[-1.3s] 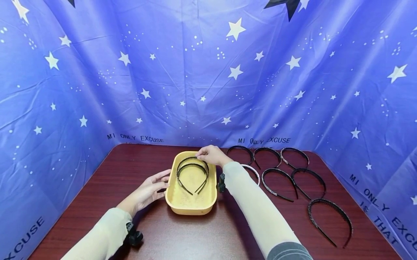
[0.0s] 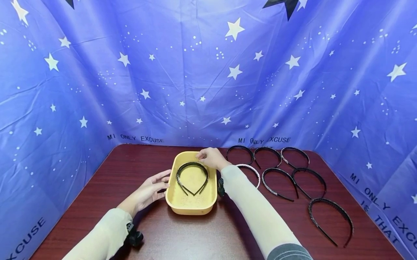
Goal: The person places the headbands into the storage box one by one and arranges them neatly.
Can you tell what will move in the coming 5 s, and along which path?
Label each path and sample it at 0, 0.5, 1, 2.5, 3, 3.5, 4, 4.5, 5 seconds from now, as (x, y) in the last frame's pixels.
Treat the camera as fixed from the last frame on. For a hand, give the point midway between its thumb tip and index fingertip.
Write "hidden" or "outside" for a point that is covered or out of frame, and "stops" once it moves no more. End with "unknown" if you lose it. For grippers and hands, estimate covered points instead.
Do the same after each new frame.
right hand: (200, 160) (200, 158) (200, 157) (219, 159) (229, 163) (245, 166) (259, 169) (277, 174) (299, 178)

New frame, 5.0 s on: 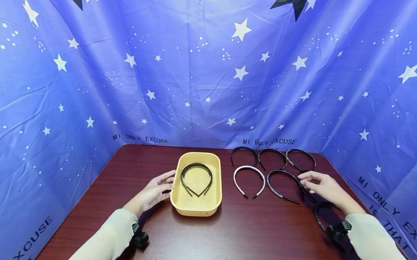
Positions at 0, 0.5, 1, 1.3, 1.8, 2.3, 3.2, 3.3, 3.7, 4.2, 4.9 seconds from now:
black toothed headband: (336, 222) (336, 222) (336, 222) (336, 222) (338, 223) (338, 223) (337, 222) (337, 222) (335, 221) (328, 219) (307, 206)
right hand: (305, 180) (329, 190) (343, 201) (346, 205) (344, 207) (345, 208) (347, 208) (347, 209) (346, 209) (340, 208) (320, 194)

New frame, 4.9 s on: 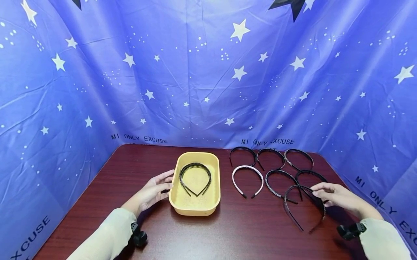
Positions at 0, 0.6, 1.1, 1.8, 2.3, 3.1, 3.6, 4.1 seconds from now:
black toothed headband: (304, 205) (288, 198) (272, 190) (253, 185) (236, 178) (213, 173) (202, 172) (197, 171)
right hand: (317, 194) (299, 184) (282, 177) (262, 171) (246, 164) (223, 161) (213, 161) (209, 160)

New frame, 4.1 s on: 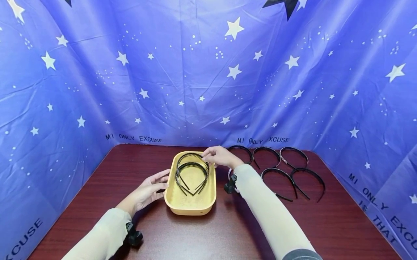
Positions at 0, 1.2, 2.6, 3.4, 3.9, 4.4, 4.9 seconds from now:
right hand: (205, 159) (202, 162) (202, 162) (203, 160) (207, 162) (216, 161) (230, 163)

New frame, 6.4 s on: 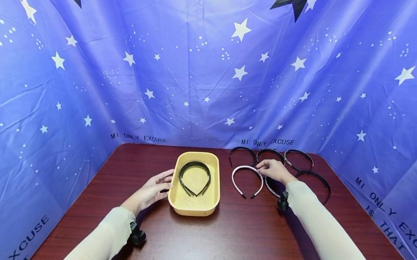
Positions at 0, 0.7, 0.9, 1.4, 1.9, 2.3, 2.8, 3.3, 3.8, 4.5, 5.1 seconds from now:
pale pink headband: (247, 181) (248, 180) (248, 180) (247, 179) (247, 179) (247, 176) (244, 173) (237, 170) (230, 170) (215, 170) (207, 171)
right hand: (262, 171) (260, 172) (260, 170) (260, 169) (259, 168) (259, 165) (255, 162) (248, 159) (242, 158) (227, 158) (218, 159)

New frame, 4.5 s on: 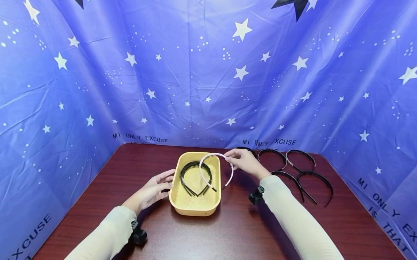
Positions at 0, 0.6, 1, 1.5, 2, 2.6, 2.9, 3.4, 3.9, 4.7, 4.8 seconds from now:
pale pink headband: (216, 170) (208, 171) (201, 171) (198, 172) (196, 173) stops
right hand: (228, 158) (219, 159) (212, 159) (210, 160) (209, 160) (208, 161) (208, 162) (208, 161) (209, 160) (211, 157) (213, 157)

